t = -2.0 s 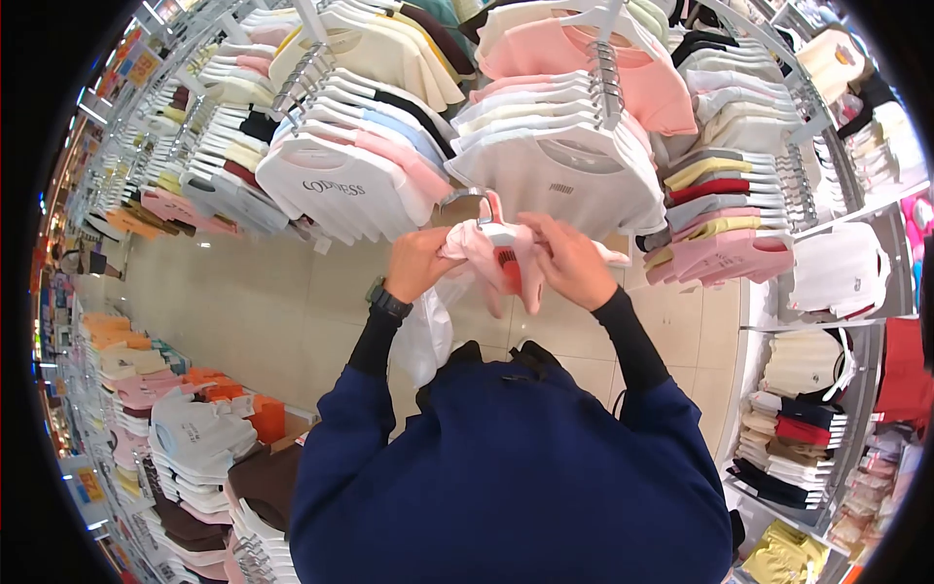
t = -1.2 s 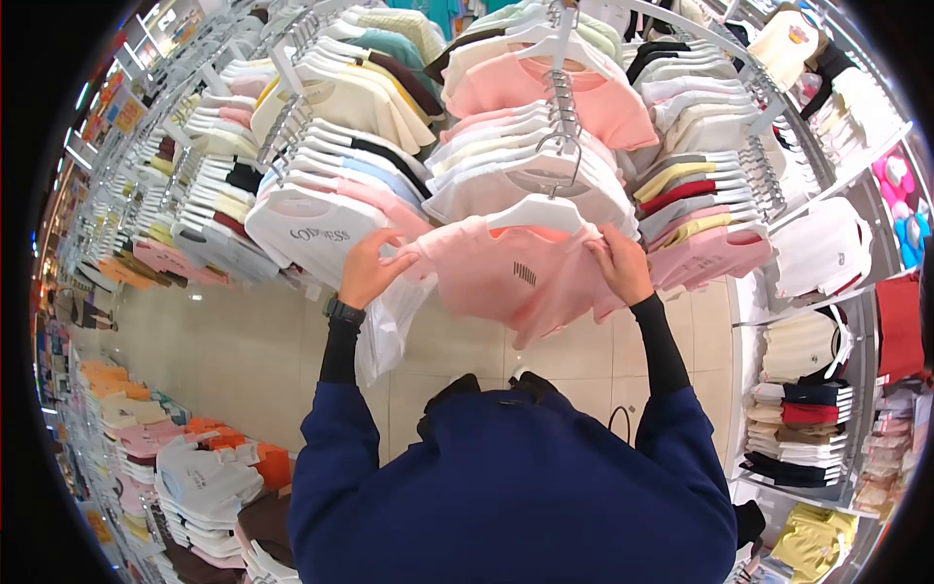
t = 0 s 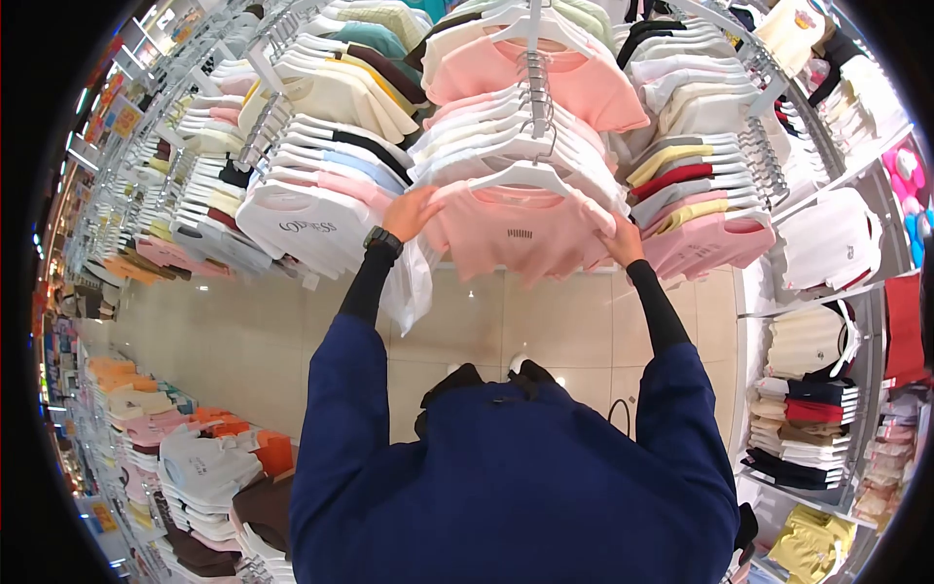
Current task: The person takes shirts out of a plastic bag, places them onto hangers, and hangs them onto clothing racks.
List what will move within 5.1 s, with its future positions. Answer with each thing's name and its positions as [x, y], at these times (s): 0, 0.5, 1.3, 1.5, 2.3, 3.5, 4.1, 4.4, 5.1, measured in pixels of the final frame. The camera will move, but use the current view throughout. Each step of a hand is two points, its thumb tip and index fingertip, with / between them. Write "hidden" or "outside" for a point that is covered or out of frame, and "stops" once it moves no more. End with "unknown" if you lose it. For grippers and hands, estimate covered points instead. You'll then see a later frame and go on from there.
translucent white plastic bag: [409, 285] [416, 285] [423, 288] [422, 288] [313, 377] [212, 316] [174, 298] [179, 291] [153, 271]
light gray T-shirt with small horse emblem: [219, 245] [219, 245] [219, 245] [219, 245] [219, 245] [219, 245] [217, 244] [222, 244] [238, 249]
left hand: [443, 205]/[434, 191] [453, 205]/[449, 187] [416, 219]/[408, 217] [404, 243]/[397, 226] [289, 394]/[286, 388] [181, 335]/[183, 327] [166, 279]/[168, 276] [173, 264]/[175, 259] [174, 250]/[174, 240]
right hand: [595, 232]/[604, 219] [623, 246]/[624, 237] [637, 232]/[641, 229] [633, 242]/[641, 237] [331, 358]/[319, 356] [213, 272]/[209, 271] [192, 241]/[188, 232] [195, 243]/[190, 229] [219, 247]/[218, 234]

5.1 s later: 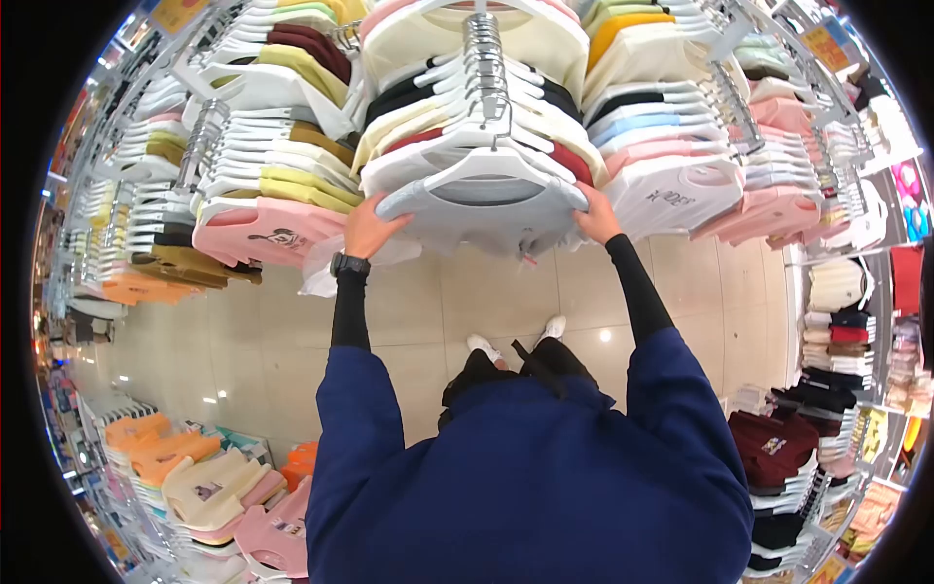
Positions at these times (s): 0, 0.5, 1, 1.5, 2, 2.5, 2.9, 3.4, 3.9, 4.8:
translucent white plastic bag: [324, 266] [360, 308] [442, 355] [551, 411] [551, 422] [537, 411] [475, 427] [519, 418] [533, 429] [526, 413]
light gray T-shirt with small horse emblem: [482, 216] [470, 239] [479, 246] [517, 244] [501, 245] [506, 249] [507, 248] [507, 257] stops
left hand: [410, 212]/[394, 194] [418, 277]/[410, 279] [462, 345]/[449, 333] [537, 351]/[549, 371] [525, 355]/[544, 369] [526, 369]/[538, 377] [555, 398]/[541, 376] [509, 372]/[513, 374] [515, 392]/[513, 377] [518, 375]/[519, 368]
right hand: [573, 210]/[569, 189] [525, 268]/[532, 249] [531, 314]/[525, 312] [590, 331]/[572, 320] [569, 393]/[573, 366] [592, 369]/[589, 363] [571, 377]/[570, 377] [574, 361]/[576, 373] [570, 358]/[574, 372] [530, 391]/[546, 339]

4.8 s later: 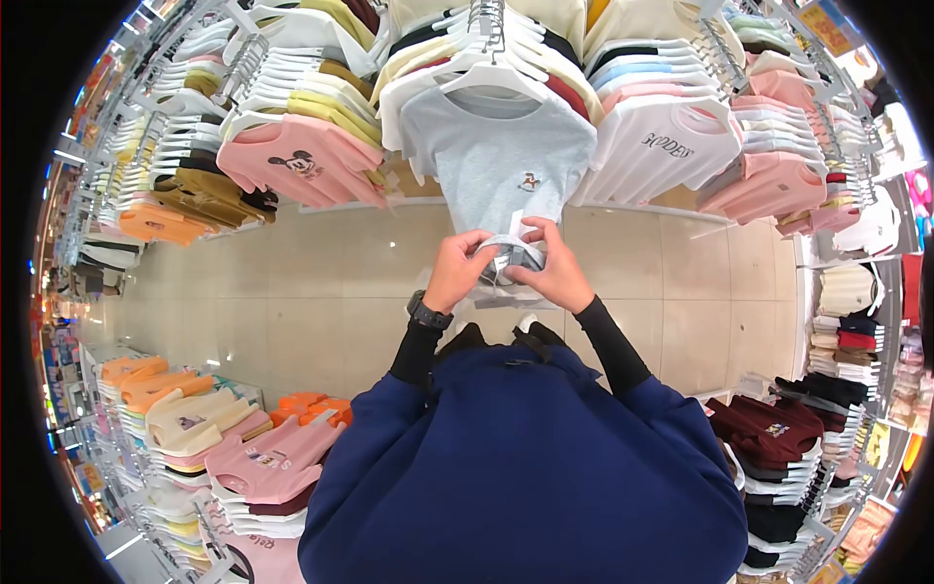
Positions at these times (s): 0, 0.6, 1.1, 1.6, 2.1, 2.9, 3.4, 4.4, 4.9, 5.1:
translucent white plastic bag: [504, 296] [430, 317] [440, 313] [443, 309] [529, 309] [423, 308] [449, 259] [503, 165] [530, 175] [527, 166]
light gray T-shirt with small horse emblem: [499, 175] [504, 177] [510, 173] [515, 180] [521, 176] [491, 191] [473, 185] [501, 118] [543, 141] [539, 151]
left hand: [497, 251]/[500, 246] [494, 261]/[484, 248] [531, 289]/[504, 247] [508, 271]/[500, 258] [526, 260]/[527, 248] [385, 252]/[397, 263] [370, 271]/[367, 263] [495, 89]/[497, 92] [527, 88]/[521, 100] [533, 83]/[526, 98]
right hand: [510, 273]/[528, 220] [556, 238]/[569, 221] [592, 220]/[584, 203] [639, 210]/[617, 191] [635, 203]/[615, 182] [647, 211]/[639, 202] [584, 257]/[572, 243] [543, 116]/[544, 94] [555, 135]/[567, 141] [589, 174]/[598, 166]

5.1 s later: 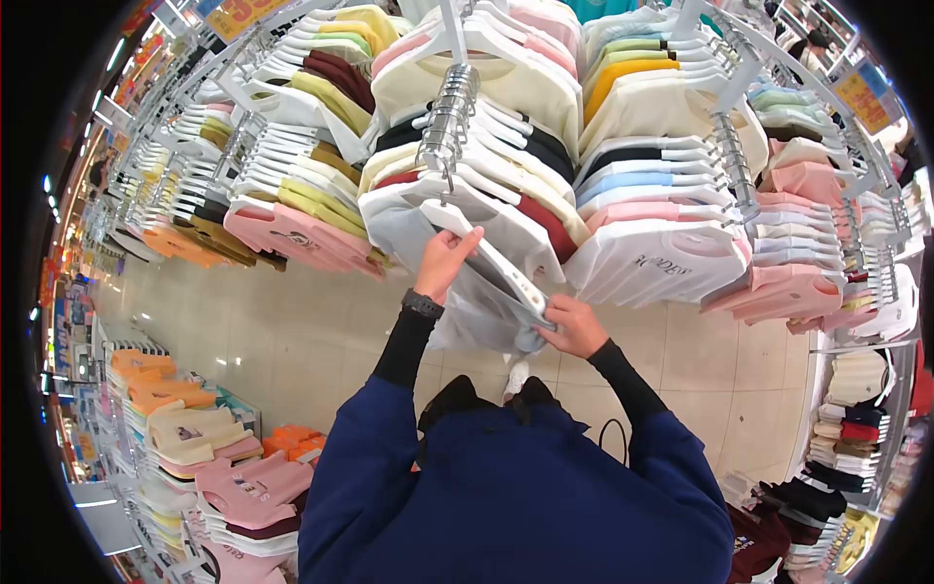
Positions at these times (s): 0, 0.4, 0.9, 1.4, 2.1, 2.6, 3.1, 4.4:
translucent white plastic bag: [464, 327] [490, 315] [458, 338] [382, 373] [265, 429] [239, 497] [219, 445] [165, 388]
light gray T-shirt with small horse emblem: [489, 299] [498, 293] [514, 330] [500, 361] [308, 381] [219, 423] [218, 393] [146, 333]
white plastic hanger: [452, 222] [465, 229] [449, 221] [438, 205] [438, 205] hidden hidden hidden
left hand: [481, 231]/[478, 242] [494, 233]/[494, 262] [475, 221]/[471, 229] [469, 340]/[457, 302] [245, 395]/[244, 387] [180, 438]/[195, 436] [195, 384]/[209, 394] [156, 353]/[159, 356]
right hand: [539, 328]/[551, 320] [515, 285]/[518, 273] [538, 310]/[528, 304] [527, 362]/[536, 350] [406, 292]/[378, 289] [231, 345]/[239, 348] [196, 377]/[205, 374] [129, 327]/[131, 324]

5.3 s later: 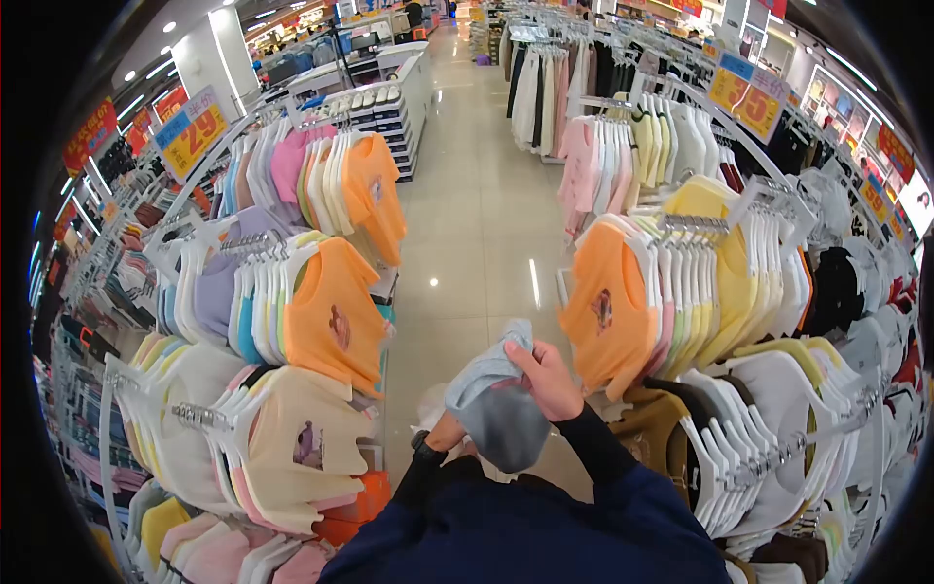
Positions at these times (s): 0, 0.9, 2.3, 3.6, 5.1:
translucent white plastic bag: [433, 409] [413, 216] [473, 127] [584, 79] [684, 113]
light gray T-shirt with small horse emblem: [499, 401] [458, 219] [505, 118] [590, 103] [691, 123]
left hand: [482, 410]/[483, 382] [447, 176]/[461, 185] [496, 115]/[502, 120] [592, 74]/[593, 78] [697, 116]/[698, 116]
right hand: [511, 345]/[497, 354] [503, 217]/[482, 226] [516, 114]/[514, 121] [590, 100]/[594, 105] [685, 120]/[691, 124]

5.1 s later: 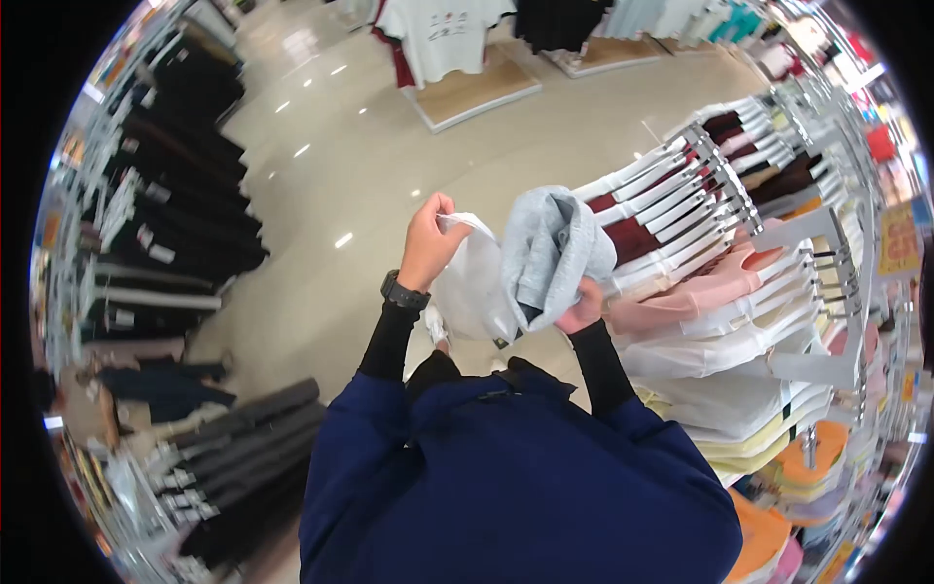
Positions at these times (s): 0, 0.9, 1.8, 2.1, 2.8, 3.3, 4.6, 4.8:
translucent white plastic bag: [470, 285] [523, 50] [584, 58] [595, 37] [658, 22] [681, 26] [742, 41] [742, 46]
light gray T-shirt with small horse emblem: [552, 255] [506, 113] [570, 89] [593, 39] [662, 31] [681, 28] [741, 41] [740, 46]
left hand: [463, 223]/[452, 219] [546, 47]/[552, 55] [597, 10]/[602, 17] [598, 2]/[603, 4] [649, 2]/[645, 5] [675, 10]/[676, 13] [737, 30]/[739, 34] [741, 32]/[743, 36]
right hand: [577, 282]/[554, 254] [541, 105]/[536, 98] [568, 97]/[581, 95] [589, 66]/[593, 74] [660, 34]/[662, 41] [684, 37]/[683, 42] [754, 54]/[753, 55] [766, 63]/[766, 64]

